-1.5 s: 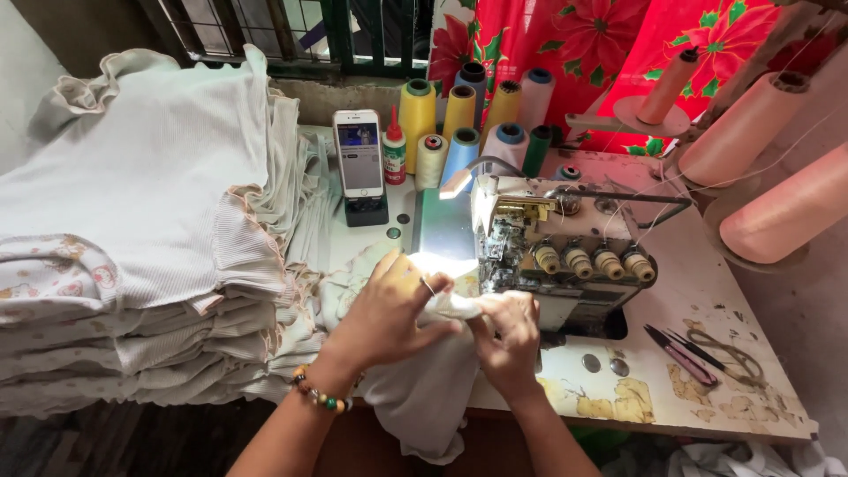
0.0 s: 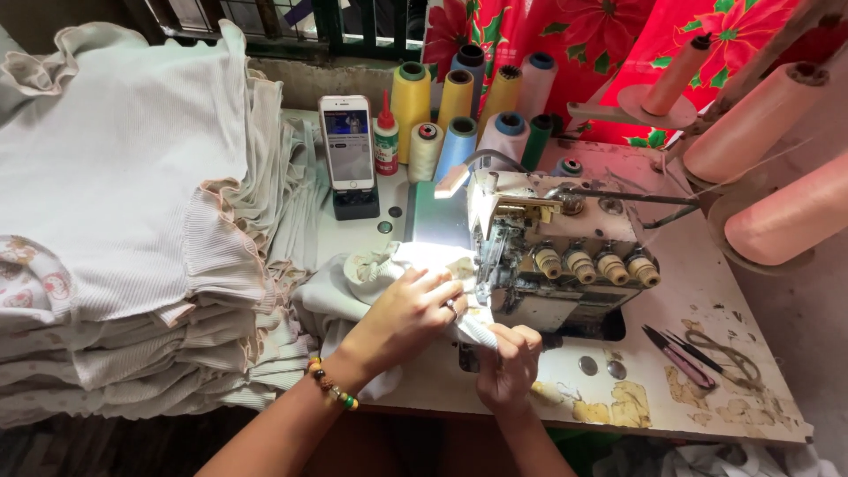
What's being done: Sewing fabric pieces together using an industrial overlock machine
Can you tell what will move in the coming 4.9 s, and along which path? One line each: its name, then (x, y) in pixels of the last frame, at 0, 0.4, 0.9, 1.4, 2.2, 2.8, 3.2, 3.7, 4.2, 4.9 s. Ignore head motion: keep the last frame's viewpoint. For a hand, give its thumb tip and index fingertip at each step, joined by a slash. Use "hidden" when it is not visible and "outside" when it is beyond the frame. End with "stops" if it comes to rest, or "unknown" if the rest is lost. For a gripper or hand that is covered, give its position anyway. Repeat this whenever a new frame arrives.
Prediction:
white ribbed baby garment with ruffled sleeves: (378, 294) (376, 293) (369, 292) (381, 300) (377, 296) (379, 296) (378, 297) (379, 299) (385, 311) (398, 304)
left hand: (454, 303)/(455, 307) (460, 302)/(458, 301) (460, 320)/(471, 267) (474, 370)/(455, 380) (445, 287)/(440, 275) (437, 292)/(434, 289) (422, 308)/(440, 290) (431, 318)/(423, 304) (448, 362)/(450, 373) (427, 317)/(428, 311)
right hand: (485, 342)/(489, 336) (488, 336)/(489, 328) (483, 329)/(487, 320) (461, 362)/(466, 342) (468, 343)/(467, 341) (469, 330)/(481, 321) (472, 333)/(472, 330) (471, 333)/(477, 322) (479, 338)/(484, 316) (474, 334)/(479, 323)

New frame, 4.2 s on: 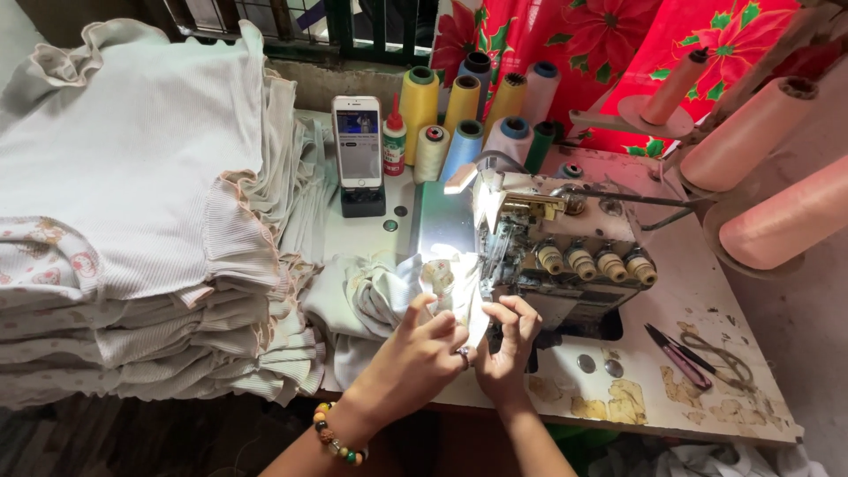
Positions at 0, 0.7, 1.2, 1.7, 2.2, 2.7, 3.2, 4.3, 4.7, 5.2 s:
white ribbed baby garment with ruffled sleeves: (391, 302) (403, 295) (389, 306) (387, 307) (386, 303) (389, 309) (373, 320) (408, 304) (382, 369) (419, 299)
pink and black thread snips: (680, 356) (680, 356) (680, 356) (680, 356) (680, 356) (684, 358) (496, 316) (683, 374) stops
left hand: (451, 352)/(453, 362) (432, 307)/(433, 301) (458, 353)/(462, 360) (476, 331)/(485, 324) (473, 285)/(468, 255) (452, 257)/(438, 240) (438, 268)/(429, 253) (382, 221)/(385, 217) (394, 310)/(370, 257) (193, 356)/(199, 317)
right hand: (480, 331)/(486, 309) (476, 327)/(480, 317) (478, 337)/(480, 316) (483, 331)/(486, 326) (482, 327)/(494, 314) (673, 361)/(687, 360) (492, 326)/(504, 309) (556, 327)/(563, 311) (416, 233)/(407, 234) (550, 39)/(571, 44)

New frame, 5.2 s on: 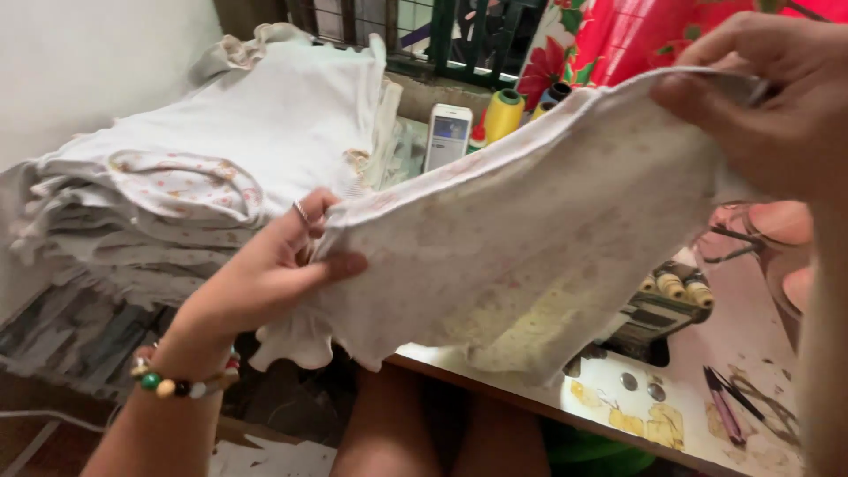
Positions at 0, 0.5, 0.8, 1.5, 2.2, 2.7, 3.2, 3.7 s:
white ribbed baby garment with ruffled sleeves: (523, 252) (492, 272) (492, 283) (464, 341) (503, 341) (506, 344) (498, 352) (506, 347)
pink and black thread snips: (726, 405) (726, 405) (726, 405) (726, 405) (709, 401) (548, 356) (503, 332) (664, 346)
left hand: (358, 261)/(361, 236) (347, 246)/(376, 255) (372, 284)/(396, 254) (421, 263)/(424, 265) (448, 245)/(450, 257) (466, 273)/(472, 288) (474, 289)/(479, 300) (449, 278)/(455, 296)
right hand: (659, 71)/(675, 77) (609, 180)/(634, 144) (605, 198)/(618, 167) (505, 329)/(516, 313) (722, 420)/(721, 412) (545, 377)/(538, 354) (494, 339)/(500, 339) (665, 359)/(666, 357)

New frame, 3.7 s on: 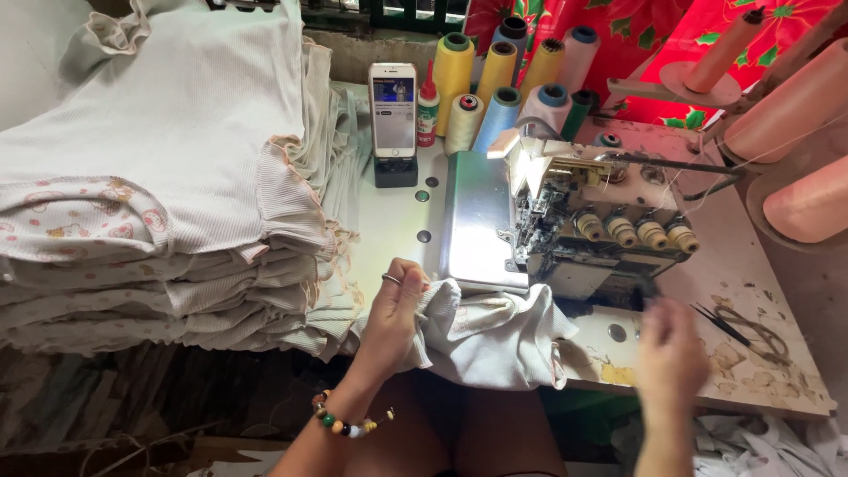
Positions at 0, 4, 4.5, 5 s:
pink and black thread snips: (652, 298) (746, 336) stops
left hand: (415, 273)/(424, 290) (605, 475)/(621, 475) outside outside
right hand: (654, 314)/(655, 309) outside outside outside

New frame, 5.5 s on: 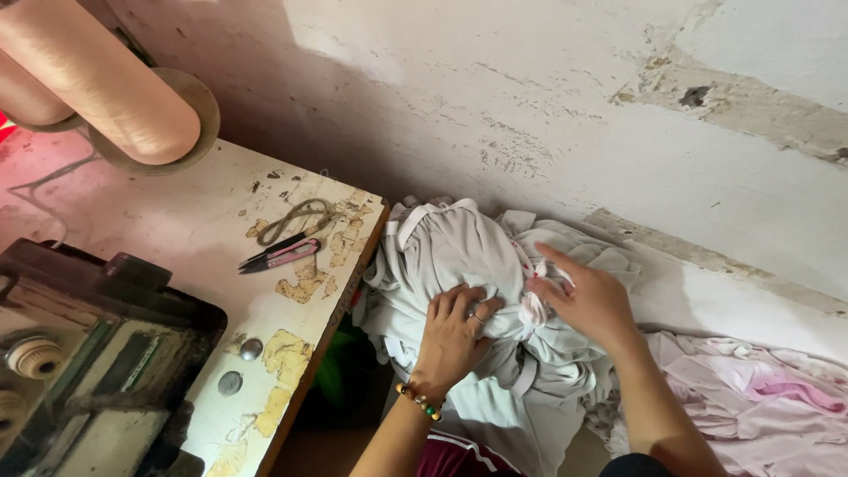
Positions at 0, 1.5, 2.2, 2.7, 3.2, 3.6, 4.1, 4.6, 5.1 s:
white fabric tie strip with pink print: (537, 289) (539, 267) (535, 282) (543, 282) (549, 291) (548, 294) (545, 275) stops
left hand: (488, 339)/(498, 305) (485, 335)/(496, 305) (483, 337)/(494, 304) (485, 338)/(496, 304) (484, 335)/(496, 302) (495, 342)/(497, 304) (519, 300)/(518, 298) (533, 286)/(531, 284) (533, 291)/(528, 286)
right hand: (529, 288)/(535, 251) (588, 108)/(585, 111) (569, 275)/(566, 254) (556, 303)/(573, 301) (546, 331)/(569, 354) (533, 350)/(556, 368) (519, 343)/(528, 341) (546, 280)/(541, 278) (545, 286)/(545, 281)

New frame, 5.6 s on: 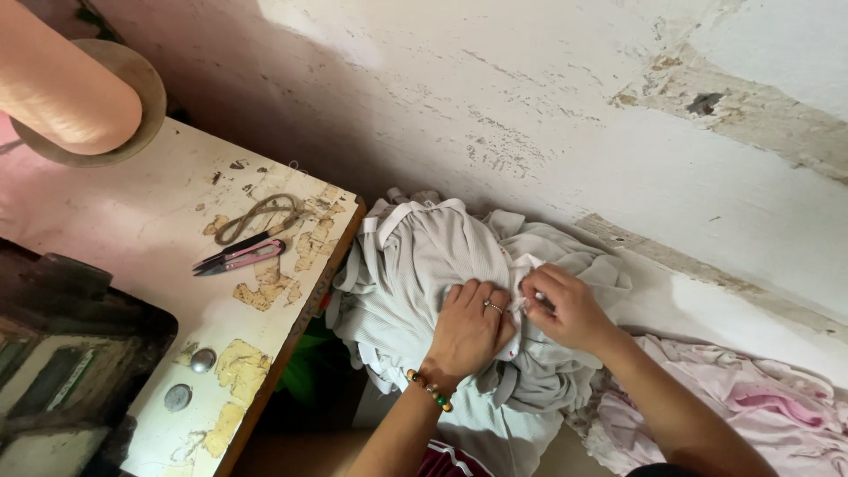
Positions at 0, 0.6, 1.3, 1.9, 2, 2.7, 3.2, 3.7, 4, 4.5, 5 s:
white fabric tie strip with pink print: (523, 291) (517, 292) (517, 288) (523, 291) (526, 287) (513, 266) (520, 272) (547, 348) (478, 416) stops
left hand: (507, 311)/(502, 305) (501, 311)/(496, 307) (495, 312)/(492, 307) (494, 314)/(489, 310) (495, 313)/(490, 309) (471, 330)/(475, 316) (464, 386)/(473, 343) (438, 370)/(458, 327) (433, 383)/(451, 343) outside/(306, 462) outside
right hand: (528, 301)/(529, 303) (513, 299)/(516, 298) (528, 300)/(525, 303) (539, 290)/(531, 296) (550, 283)/(537, 285) (499, 284)/(510, 271) (536, 299)/(534, 283) (556, 388)/(554, 394) (469, 412)/(461, 386) (422, 222)/(460, 188) (386, 240)/(382, 200)

